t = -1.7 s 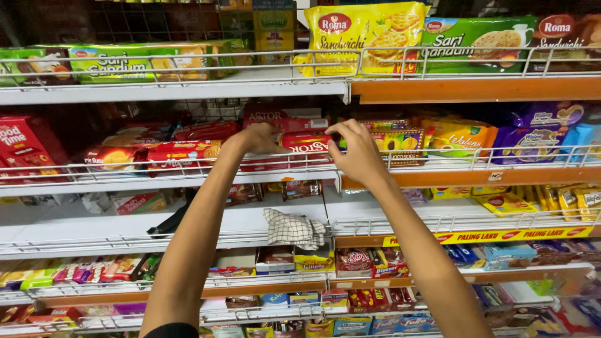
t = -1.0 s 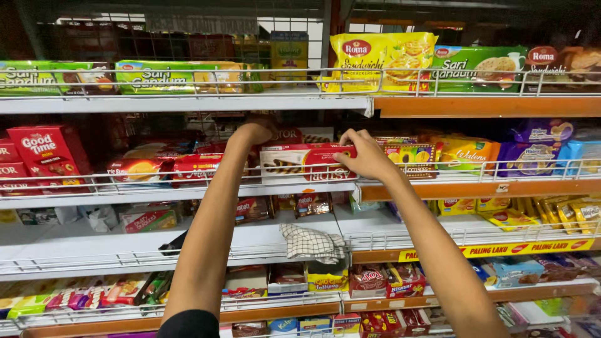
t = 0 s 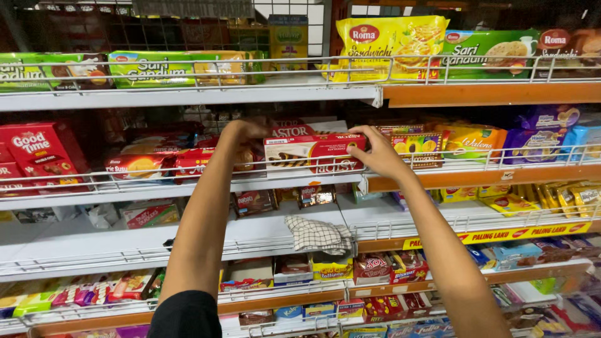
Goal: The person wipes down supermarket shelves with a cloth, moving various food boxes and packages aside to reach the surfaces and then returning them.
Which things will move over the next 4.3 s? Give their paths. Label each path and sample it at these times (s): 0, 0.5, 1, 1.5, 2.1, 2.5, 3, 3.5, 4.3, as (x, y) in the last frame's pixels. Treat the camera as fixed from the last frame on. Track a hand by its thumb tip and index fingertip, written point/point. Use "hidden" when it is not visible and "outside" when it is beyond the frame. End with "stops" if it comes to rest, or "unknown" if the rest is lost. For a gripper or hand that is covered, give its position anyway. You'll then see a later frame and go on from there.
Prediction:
checkered cloth: (318, 235) (318, 235) (318, 235) (303, 234) (292, 233) (321, 229) (320, 187) (400, 188) (453, 183)
red and white Astor wafer box: (315, 155) (319, 161) (313, 162) (289, 157) stops
left hand: (272, 143)/(278, 128) (286, 138)/(285, 135) (283, 165)/(282, 140) (289, 214)/(290, 204) (275, 222)/(270, 208) (308, 227)/(306, 197) (269, 199)/(270, 174) (373, 215)/(380, 195) (455, 149)/(455, 133)
right hand: (349, 151)/(351, 132) (343, 158)/(354, 132) (340, 156)/(350, 137) (304, 237)/(309, 220) (302, 238)/(301, 220) (318, 234)/(328, 214) (316, 196)/(310, 179) (384, 195)/(397, 178) (450, 188)/(463, 165)

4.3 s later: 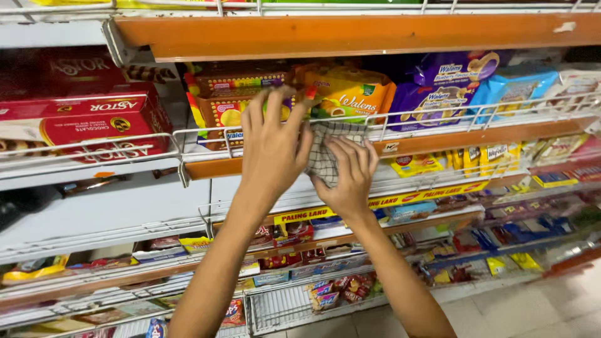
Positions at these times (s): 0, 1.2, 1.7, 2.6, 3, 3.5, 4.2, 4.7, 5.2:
checkered cloth: (333, 152) (420, 128) (368, 138) (368, 134) (292, 135) (273, 21) (273, 19) (389, 12) outside
orange Walens pack: (350, 97) (349, 95) (371, 92) (321, 101) stops
left hand: (305, 128)/(306, 102) (371, 90)/(355, 67) (373, 102)/(374, 64) (243, 159)/(234, 124) (241, 168)/(246, 114) (196, 17)/outside (175, 35)/outside (170, 18)/outside (186, 25)/outside
right hand: (312, 170)/(329, 143) (407, 138)/(439, 112) (355, 148)/(385, 122) (344, 146)/(364, 120) (293, 152)/(295, 127) (244, 54)/outside (238, 53)/(230, 2) (345, 27)/outside (426, 21)/outside

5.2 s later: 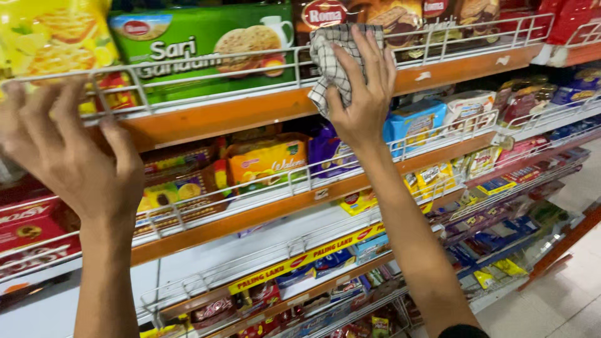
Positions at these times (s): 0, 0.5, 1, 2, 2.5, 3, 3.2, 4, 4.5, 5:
checkered cloth: (346, 66) (404, 52) (490, 41) (508, 34) (486, 116) (468, 119) (408, 151) (408, 152) (289, 185) (253, 197)
left hand: (119, 133)/(103, 97) (378, 62)/(382, 28) (442, 58)/(448, 26) (429, 54)/(433, 23) (391, 161)/(395, 133) (382, 162)/(383, 139) (380, 165)/(381, 141) (315, 207)/(312, 180) (219, 228)/(202, 199) (145, 237)/(109, 216)
right hand: (318, 93)/(316, 54) (391, 86)/(383, 57) (476, 48)/(491, 26) (480, 54)/(496, 27) (468, 126)/(478, 110) (445, 134)/(454, 114) (408, 165)/(407, 146) (392, 167)/(390, 146) (280, 202)/(278, 179) (244, 210)/(236, 193)

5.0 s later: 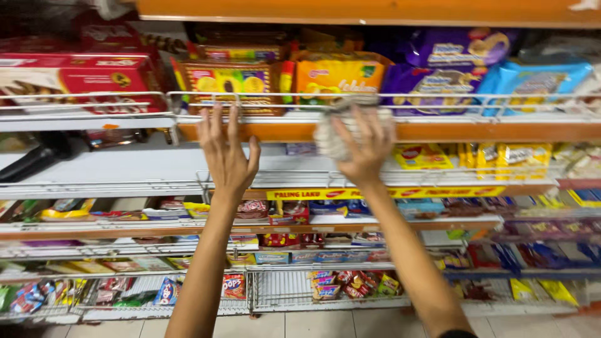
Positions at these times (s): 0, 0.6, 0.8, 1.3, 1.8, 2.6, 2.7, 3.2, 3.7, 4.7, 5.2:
checkered cloth: (353, 130) (291, 131) (335, 128) (240, 134) (222, 136) (270, 197) (289, 193) (259, 192) (303, 190) (380, 193) (420, 204)
left hand: (250, 135)/(228, 106) (222, 146)/(198, 116) (204, 153)/(181, 122) (184, 156)/(180, 123) (174, 161)/(171, 128) (219, 185)/(219, 169) (215, 183)/(218, 167) (215, 180)/(227, 170) (225, 181)/(230, 167) (314, 187)/(317, 171) (422, 199)/(425, 180)
right hand: (339, 140)/(339, 120) (287, 153)/(277, 128) (316, 145)/(311, 121) (245, 150)/(216, 132) (234, 154)/(199, 135) (268, 211)/(250, 195) (285, 206)/(265, 192) (258, 211)/(243, 205) (290, 209)/(291, 186) (375, 208)/(368, 191) (393, 220)/(407, 199)

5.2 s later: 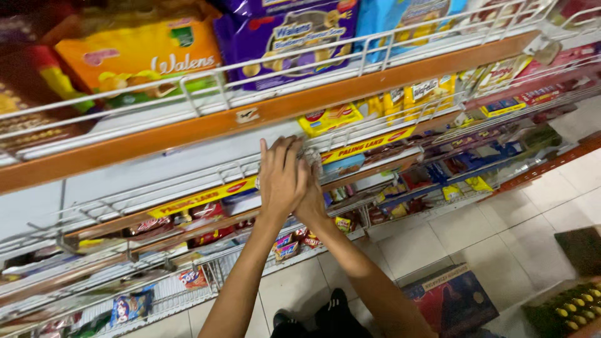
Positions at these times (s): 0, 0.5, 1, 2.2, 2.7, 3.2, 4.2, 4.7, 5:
checkered cloth: (313, 161) (432, 119) (446, 111) (421, 127) (442, 167) (401, 169) (404, 179) (371, 199) (364, 190)
left hand: (301, 166)/(299, 143) (301, 152)/(297, 137) (293, 153)/(289, 144) (295, 155)/(290, 146) (311, 174)/(308, 158) (333, 215)/(319, 194) (259, 248)/(253, 219) (252, 247)/(248, 228) (254, 249)/(248, 232)
right hand: (289, 185)/(297, 160) (414, 139)/(419, 117) (433, 135)/(443, 109) (415, 144)/(421, 123) (443, 165)/(461, 152) (404, 167)/(416, 162) (413, 177)/(427, 172) (392, 185)/(400, 182) (374, 175)/(379, 174)

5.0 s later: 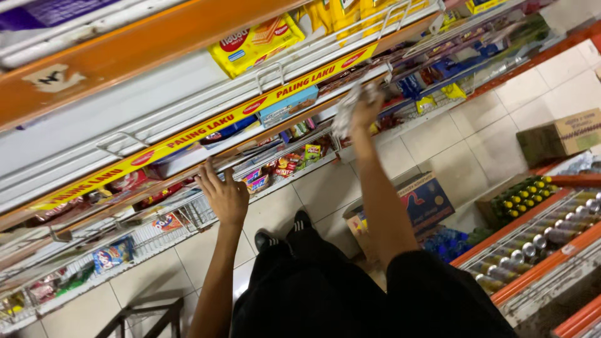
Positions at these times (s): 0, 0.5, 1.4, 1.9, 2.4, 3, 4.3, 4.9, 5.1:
checkered cloth: (353, 108) (350, 111) (353, 109) (252, 165) (188, 192) (170, 206) (84, 240) (72, 254) (54, 247)
left hand: (239, 182)/(230, 166) (233, 177)/(226, 169) (225, 176)/(223, 174) (206, 194)/(201, 182) (127, 236)/(98, 215) (116, 238)/(76, 221) (67, 251)/(61, 231) (54, 263)/(53, 254) (38, 268)/(24, 254)
right hand: (365, 90)/(370, 88) (357, 91)/(364, 91) (360, 89)/(369, 86) (254, 145)/(260, 141) (187, 172)/(198, 166) (166, 186)/(177, 182) (65, 223)/(90, 212) (69, 238)/(80, 233) (50, 230)/(60, 225)

